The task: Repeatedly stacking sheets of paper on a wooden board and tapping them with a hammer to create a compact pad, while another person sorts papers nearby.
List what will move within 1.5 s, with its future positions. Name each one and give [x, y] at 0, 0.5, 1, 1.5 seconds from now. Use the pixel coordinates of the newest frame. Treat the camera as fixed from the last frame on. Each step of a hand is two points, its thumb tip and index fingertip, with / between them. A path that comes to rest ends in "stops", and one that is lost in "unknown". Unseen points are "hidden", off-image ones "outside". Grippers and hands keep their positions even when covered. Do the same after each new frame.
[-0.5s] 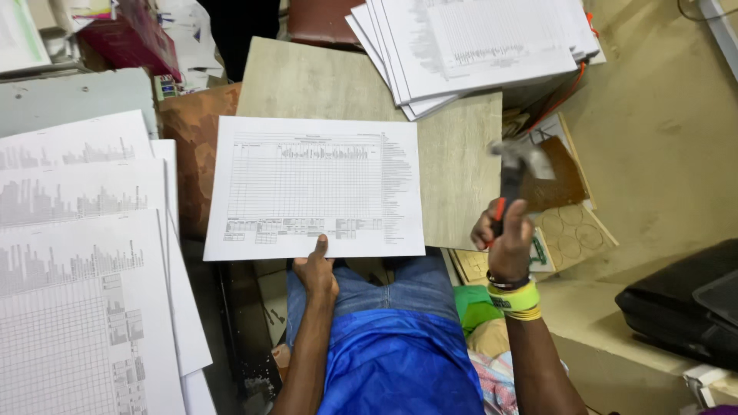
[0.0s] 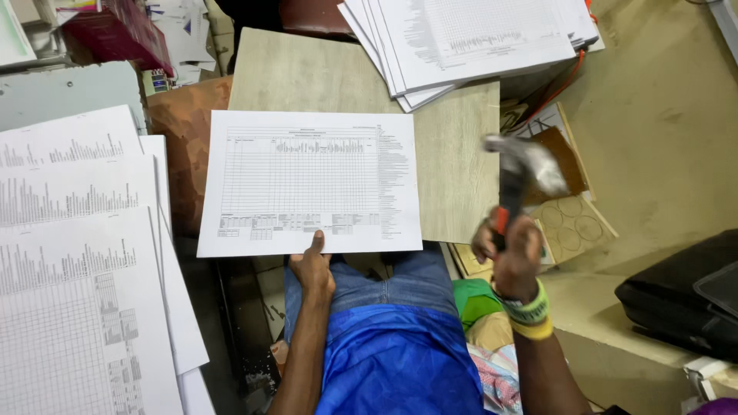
claw hammer with black and orange handle: [511, 190] [551, 250] [477, 232] [437, 233]
pad of printed paper forms: [311, 182] [315, 180] [300, 152] [37, 261]
left hand: [327, 234]/[308, 233] [327, 232]/[309, 231] [291, 171]/[278, 197] [152, 320]/[139, 294]
right hand: [530, 225]/[490, 234] [535, 280]/[499, 270] [487, 248]/[468, 270] [448, 245]/[435, 267]

